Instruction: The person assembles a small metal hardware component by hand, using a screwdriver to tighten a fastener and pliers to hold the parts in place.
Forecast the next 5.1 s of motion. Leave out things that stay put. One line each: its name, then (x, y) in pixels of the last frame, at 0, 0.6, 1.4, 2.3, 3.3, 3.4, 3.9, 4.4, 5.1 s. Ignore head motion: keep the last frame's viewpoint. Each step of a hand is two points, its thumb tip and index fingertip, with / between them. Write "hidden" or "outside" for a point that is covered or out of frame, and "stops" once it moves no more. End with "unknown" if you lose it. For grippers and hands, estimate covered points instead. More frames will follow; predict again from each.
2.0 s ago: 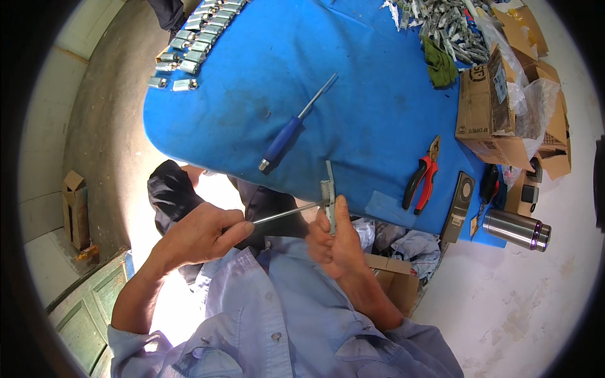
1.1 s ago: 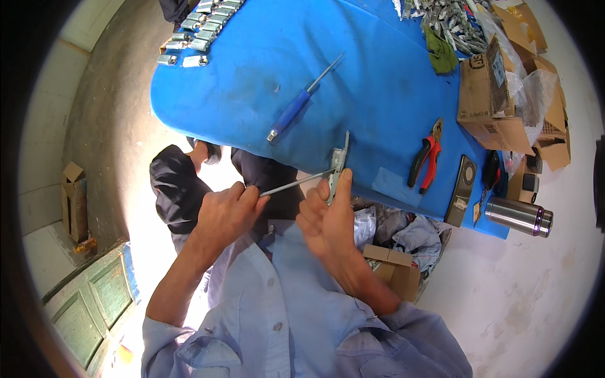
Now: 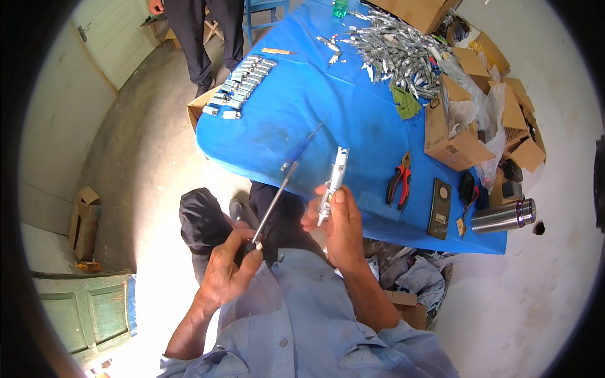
silver metal hinge component: (334, 183) (325, 185) (337, 210) (335, 200) (338, 197) (339, 198) (341, 198) (344, 200) (344, 204)
green and black handled screwdriver: (258, 233) (261, 243) (280, 232) (282, 237) (292, 227) (295, 221) (292, 211) (292, 209) (302, 216)
left hand: (257, 254)/(256, 240) (257, 267)/(257, 238) (261, 254)/(271, 230) (264, 263)/(276, 237) (264, 262)/(284, 231) (272, 251)/(291, 222) (266, 236)/(286, 209) (287, 213)/(288, 211) (265, 240)/(294, 213)
right hand: (341, 191)/(316, 191) (330, 187)/(316, 182) (343, 209)/(328, 212) (338, 204)/(320, 211) (337, 202)/(316, 219) (336, 203)/(315, 219) (339, 203)/(316, 221) (341, 205)/(321, 219) (348, 207)/(331, 212)

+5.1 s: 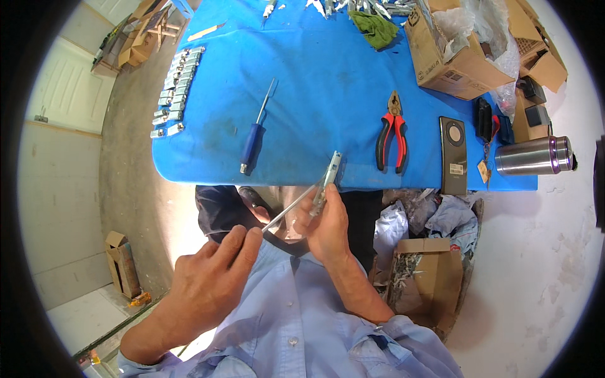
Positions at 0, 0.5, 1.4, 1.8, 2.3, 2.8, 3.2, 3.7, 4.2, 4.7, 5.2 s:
green and black handled screwdriver: (266, 229) (277, 239) (269, 235) (265, 224) (270, 227) (259, 215) (266, 220) (260, 214) (267, 234) (272, 231) (265, 215)
left hand: (235, 266)/(252, 233) (253, 281)/(267, 246) (238, 279)/(254, 245) (244, 264)/(259, 228) (237, 274)/(258, 231) (241, 248)/(255, 216) (239, 259)/(251, 223) (244, 243)/(253, 212) (246, 270)/(255, 236) (236, 267)/(257, 232) (223, 246)/(251, 211)
right hand: (333, 184)/(314, 196) (333, 184)/(311, 207) (321, 184)/(304, 207) (319, 184)/(302, 209) (321, 185)/(306, 210) (320, 184)/(308, 210) (321, 183)/(309, 210) (325, 183)/(312, 211) (334, 184)/(308, 201) (333, 183)/(311, 206) (331, 178)/(313, 202)

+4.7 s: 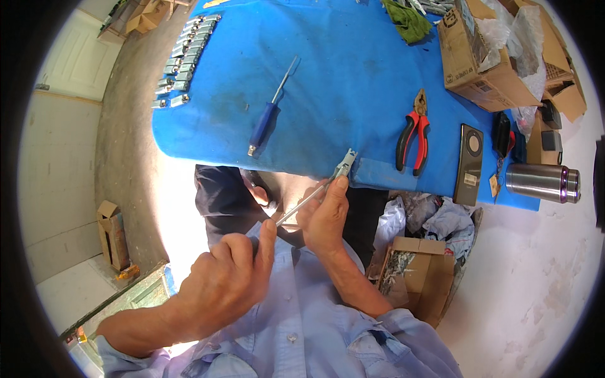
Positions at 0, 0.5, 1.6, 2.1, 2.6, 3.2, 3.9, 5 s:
silver metal hinge component: (341, 172) (341, 168) (338, 171) (340, 172) (313, 137) (316, 138) stops
green and black handled screwdriver: (279, 222) (274, 206) (268, 224) (222, 207) (206, 207) (213, 191) (370, 146) (432, 161)
left hand: (236, 258)/(263, 223) (224, 236)/(259, 200) (243, 260)/(261, 223) (202, 240)/(203, 220) (188, 244)/(182, 225) (186, 222)/(177, 216) (241, 134)/(235, 122) (283, 200)/(280, 194)
right hand: (346, 176)/(319, 196) (345, 170)/(322, 193) (345, 170)/(326, 186) (349, 176)/(333, 174) (320, 142)/(322, 141) (327, 144)/(329, 129) (353, 140)/(371, 106) (419, 153)/(424, 160)

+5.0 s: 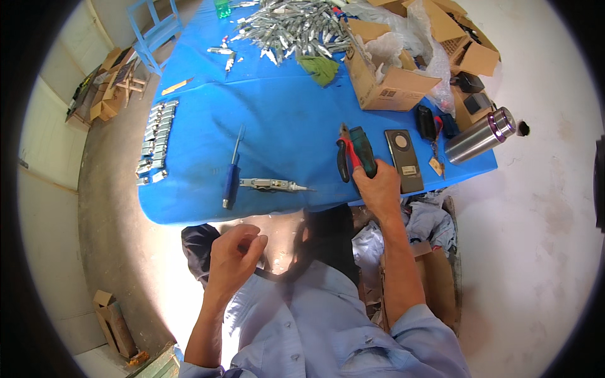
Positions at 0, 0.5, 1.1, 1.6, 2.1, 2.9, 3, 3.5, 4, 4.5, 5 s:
green and black handled screwdriver: (370, 170) (284, 256) (300, 178) (285, 176) (279, 180) (285, 175) (289, 174) (283, 171) (282, 172) (276, 190) (215, 224)
red and black pliers: (346, 147) (226, 227) (210, 248) (215, 249) (215, 247) (189, 236) (192, 233) (193, 230) (197, 227) (197, 231) (132, 260)
left hand: (260, 239)/(257, 235) (248, 247)/(261, 230) (239, 263)/(232, 253) (243, 264)/(236, 256) (239, 264)/(227, 252) (206, 253)/(182, 221) (204, 253)/(184, 220) (207, 250)/(189, 221) (210, 248)/(193, 218) (208, 250)/(189, 219) (161, 264)/(138, 241)
right hand: (356, 168)/(364, 172) (262, 256)/(264, 247) (300, 182)/(307, 159) (286, 184)/(293, 160) (276, 191)/(281, 173) (280, 186)/(286, 168) (282, 185)/(288, 167) (278, 180)/(283, 164) (275, 184)/(282, 164) (264, 204)/(266, 179) (205, 243)/(199, 227)

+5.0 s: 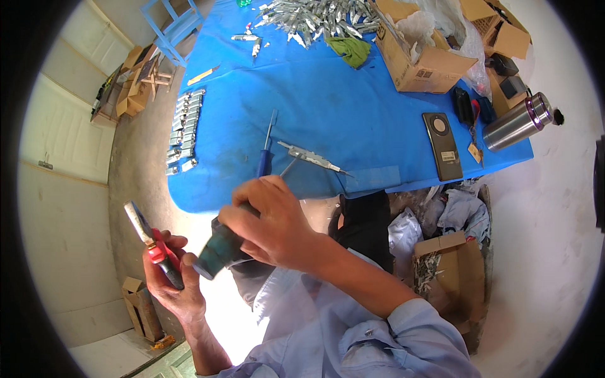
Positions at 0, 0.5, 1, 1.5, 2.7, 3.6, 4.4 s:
green and black handled screwdriver: (244, 214) (228, 193) (233, 163) (231, 176) (235, 181) (242, 180) (238, 184)
red and black pliers: (158, 251) (135, 238) (140, 229) (132, 231) (154, 249) (174, 238) (109, 256)
left hand: (187, 255)/(163, 232) (167, 242)/(141, 218) (174, 235)/(148, 212) (170, 236)/(139, 208) (186, 246)/(153, 212) (196, 238)/(168, 207) (144, 239)/(110, 219)
right hand: (234, 233)/(226, 217) (224, 199)/(220, 183) (229, 167)/(231, 150) (219, 180)/(224, 161) (221, 182)/(234, 169) (226, 182)/(240, 172) (224, 185)/(230, 173)

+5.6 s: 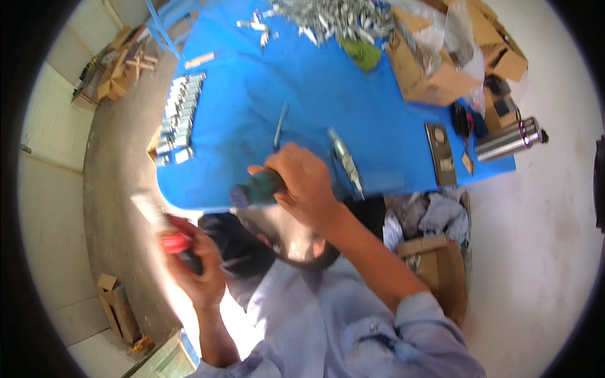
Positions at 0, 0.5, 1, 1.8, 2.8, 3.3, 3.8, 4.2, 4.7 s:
silver metal hinge component: (346, 162) (346, 162) (346, 162) (346, 162) (356, 169) (352, 188) stops
green and black handled screwdriver: (274, 181) (433, 187) (427, 183) (308, 206) (296, 222) (296, 246) (301, 246) (308, 254) (297, 249)
red and black pliers: (175, 239) (209, 214) (224, 187) (230, 170) stops
left hand: (204, 233)/(189, 212) (228, 228)/(215, 214) (234, 205)/(215, 189) (306, 221)/(297, 171) (288, 246)/(284, 222) (286, 269)/(283, 246) (291, 270)/(287, 246) (299, 276)/(298, 248) (291, 262)/(290, 252)
right hand: (261, 184)/(268, 176) (406, 163)/(407, 167) (437, 154)/(433, 152) (330, 214)/(313, 192) (357, 188)/(364, 181) (346, 208)/(358, 200) (356, 197)/(343, 212) (350, 200)/(340, 219) (347, 203)/(339, 225)

